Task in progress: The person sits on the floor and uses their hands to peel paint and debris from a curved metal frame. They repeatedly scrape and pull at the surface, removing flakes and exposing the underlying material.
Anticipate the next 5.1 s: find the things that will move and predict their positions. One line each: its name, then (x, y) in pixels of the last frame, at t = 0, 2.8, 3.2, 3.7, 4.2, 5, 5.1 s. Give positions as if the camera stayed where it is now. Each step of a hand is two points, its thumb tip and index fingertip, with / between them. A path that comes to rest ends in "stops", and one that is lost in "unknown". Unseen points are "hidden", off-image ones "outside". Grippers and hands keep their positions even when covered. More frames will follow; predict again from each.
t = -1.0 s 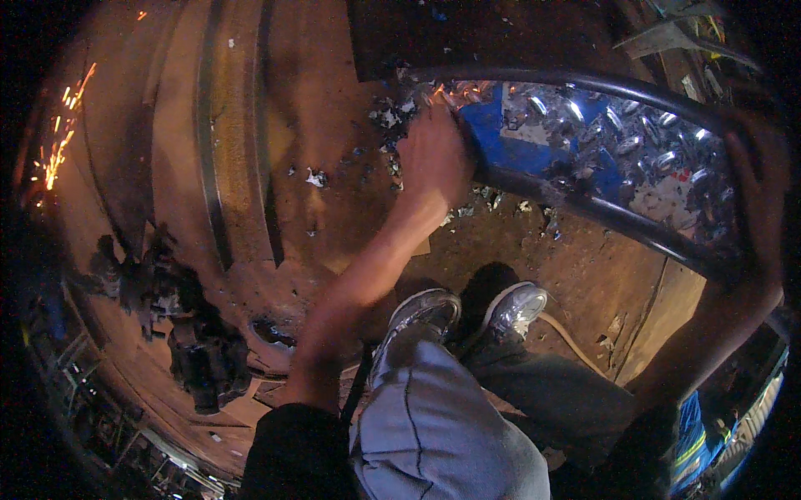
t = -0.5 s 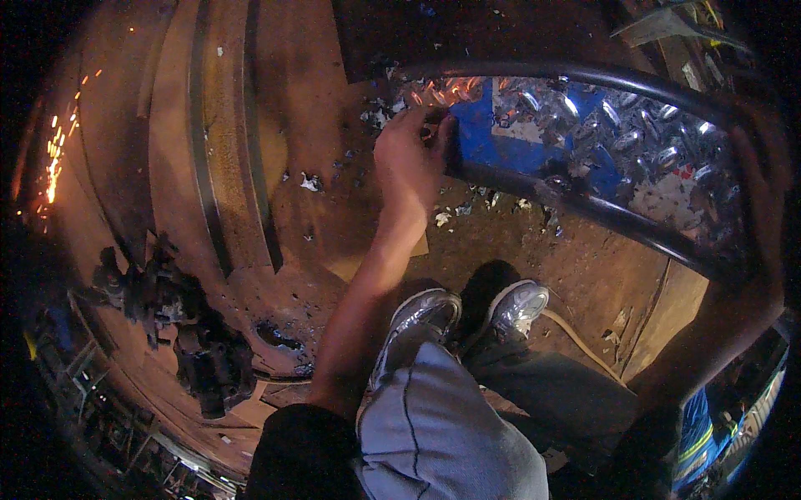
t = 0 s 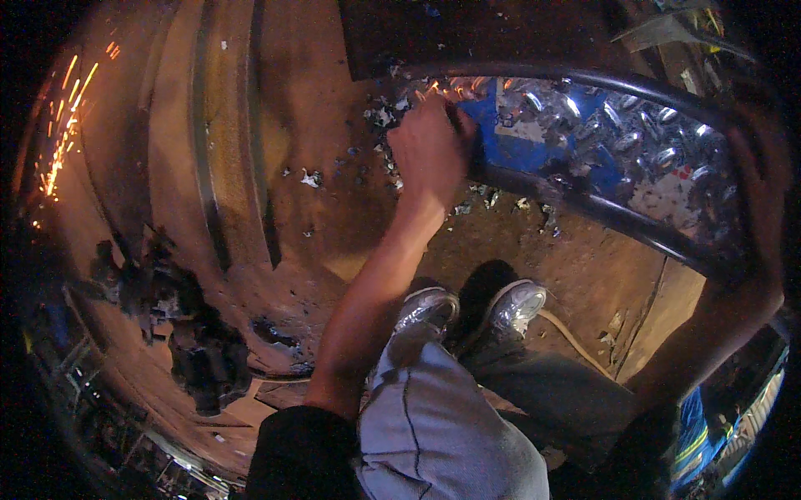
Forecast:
curved metal frame with tread plate: (638, 167) (645, 163) (655, 161) (667, 166) (684, 181) (709, 193) (712, 196)
left hand: (461, 117)/(448, 113) (454, 153)/(448, 122) (463, 162)/(457, 133) (443, 123)/(436, 112) (452, 119)/(436, 104) (457, 118)/(447, 86) (451, 108)/(445, 85)
right hand: (730, 141)/(739, 108) (743, 135)/(748, 110) (740, 136)/(746, 111) (734, 137)/(744, 112) (730, 136)/(740, 114) (709, 133)/(723, 104) (704, 132)/(716, 102)

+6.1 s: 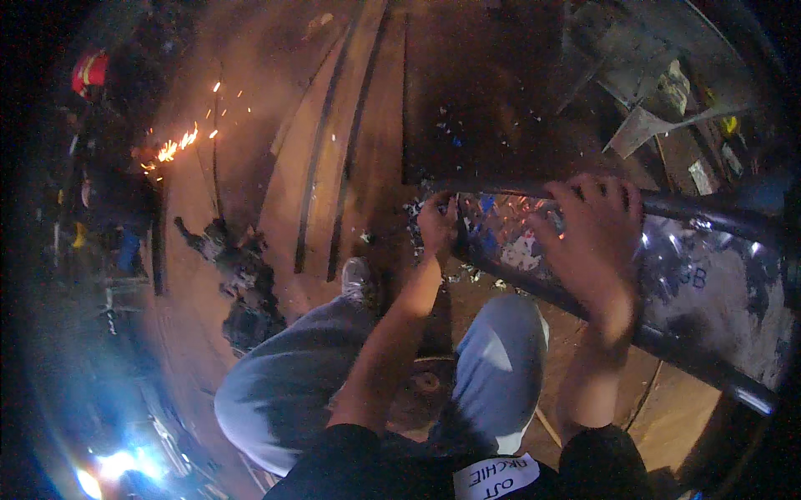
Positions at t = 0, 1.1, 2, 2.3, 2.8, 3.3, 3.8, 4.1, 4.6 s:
left hand: (454, 202)/(448, 196) (462, 202)/(458, 197) (465, 198)/(464, 196) (458, 204)/(455, 198) (463, 200)/(460, 196) (464, 199)/(461, 193) (462, 200)/(458, 197) (464, 199)/(461, 196) (471, 201)/(464, 201)
right hand: (542, 216)/(559, 186) (503, 189)/(522, 174) (497, 191)/(524, 188) (494, 190)/(522, 187) stops

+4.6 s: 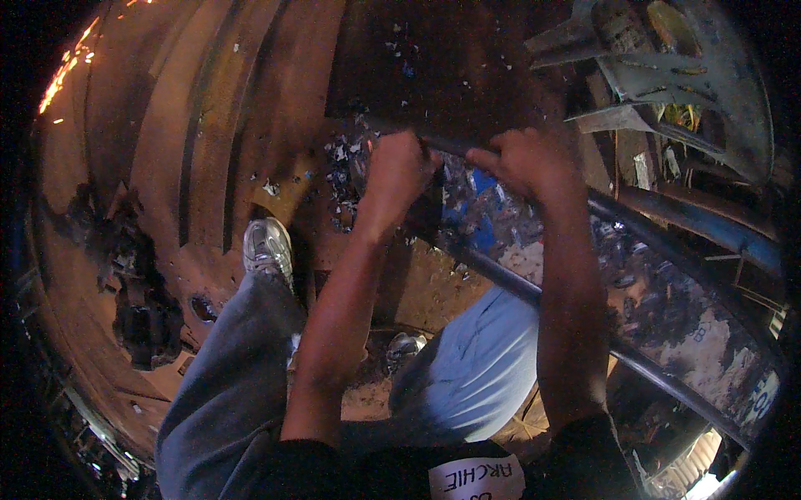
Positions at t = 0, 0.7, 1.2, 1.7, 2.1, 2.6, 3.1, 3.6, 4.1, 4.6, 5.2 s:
curved metal frame with tread plate: (578, 255) (577, 252) (577, 253) (577, 249) (579, 245) (582, 245) (582, 241) (559, 225) (556, 224) (557, 229) (563, 227)
left hand: (433, 157)/(421, 154) (424, 154)/(418, 148) (431, 155)/(421, 152) (387, 157)/(381, 149) (393, 180)/(385, 162) (395, 165)/(387, 157) (392, 162)/(386, 155) (387, 188)/(380, 182) (402, 171)/(392, 157) stops
right hand: (470, 153)/(499, 154) (469, 155)/(501, 154) (469, 154)/(500, 155) (474, 155)/(502, 153) (480, 155)/(508, 154) (485, 153)/(509, 154) (481, 154)/(495, 135) (412, 157)/(409, 150) (413, 157)/(409, 149) (412, 161)/(406, 151) (415, 152)/(410, 143)

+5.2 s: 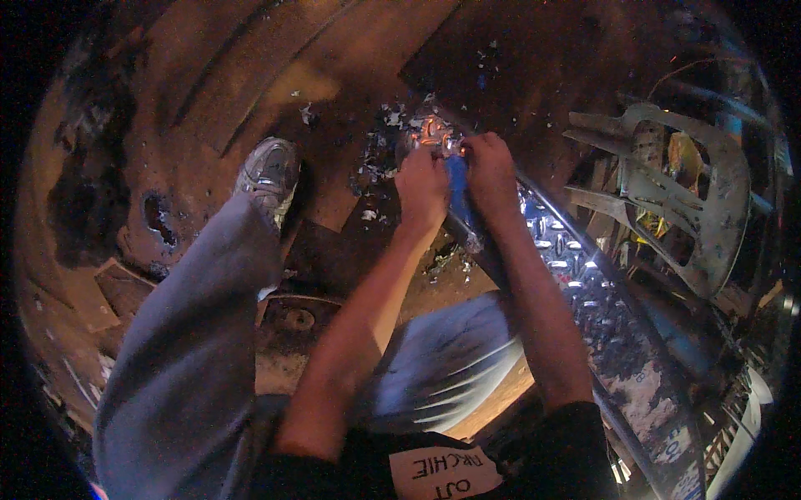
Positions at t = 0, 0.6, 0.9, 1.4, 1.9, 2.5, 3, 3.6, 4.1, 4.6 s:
right hand: (467, 156)/(464, 145) (463, 159)/(458, 148) (470, 154)/(465, 141) (465, 157)/(461, 145) (459, 159)/(457, 152) (462, 158)/(457, 146) (461, 157)/(455, 147) (449, 155)/(441, 148) (454, 153)/(453, 153) (486, 128)/(486, 123)

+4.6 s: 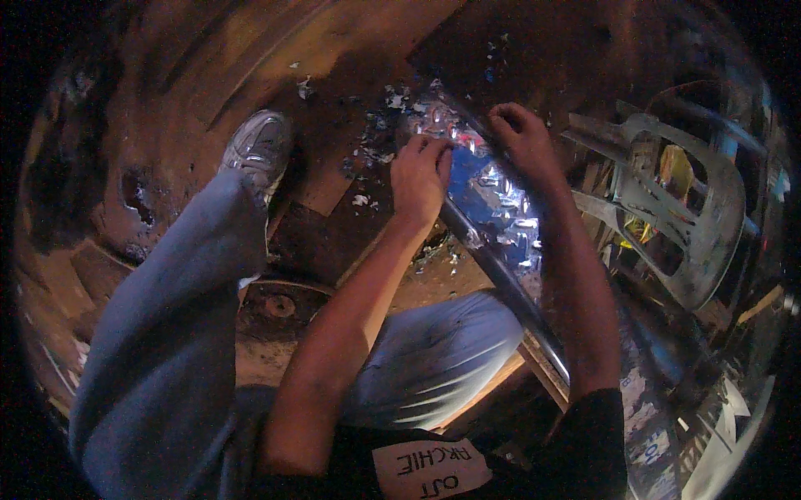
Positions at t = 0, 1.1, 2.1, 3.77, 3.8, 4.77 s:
left hand: (446, 155)/(443, 143) (444, 164)/(444, 148) (453, 163)/(447, 147) (437, 153)/(439, 142) (438, 152)/(439, 142) (471, 175)/(463, 167)
right hand: (491, 120)/(490, 115) (486, 116)/(485, 114) (485, 117)/(484, 114) (482, 121)/(481, 116) (482, 120)/(480, 116) (476, 116)/(475, 110)

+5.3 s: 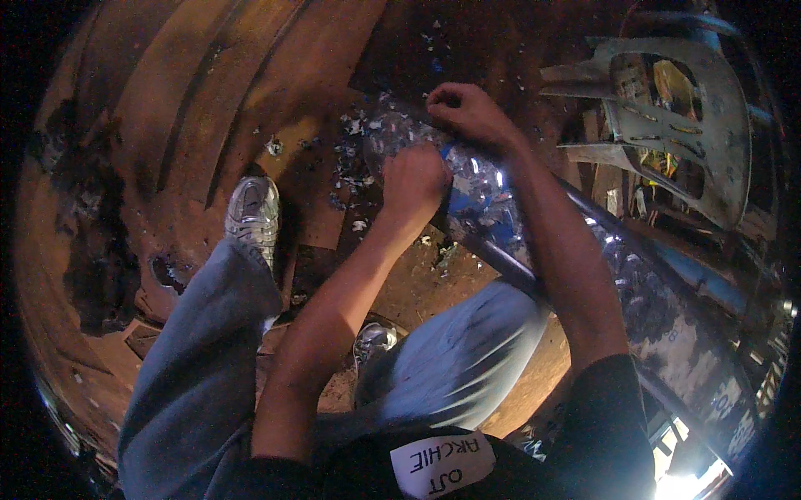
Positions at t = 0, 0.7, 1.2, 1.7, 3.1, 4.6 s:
curved metal frame with tread plate: (578, 245) (575, 251) (565, 255) (556, 257) stops
left hand: (439, 170)/(431, 165) (435, 166)/(425, 156) (427, 165)/(430, 157) (425, 156)/(412, 146) (429, 154)/(432, 137) (423, 156)/(424, 144)
right hand: (430, 113)/(427, 107) (429, 110)/(429, 105) (425, 110)/(424, 106) (422, 108)/(418, 103) (417, 110)/(415, 105) (413, 112)/(411, 107)

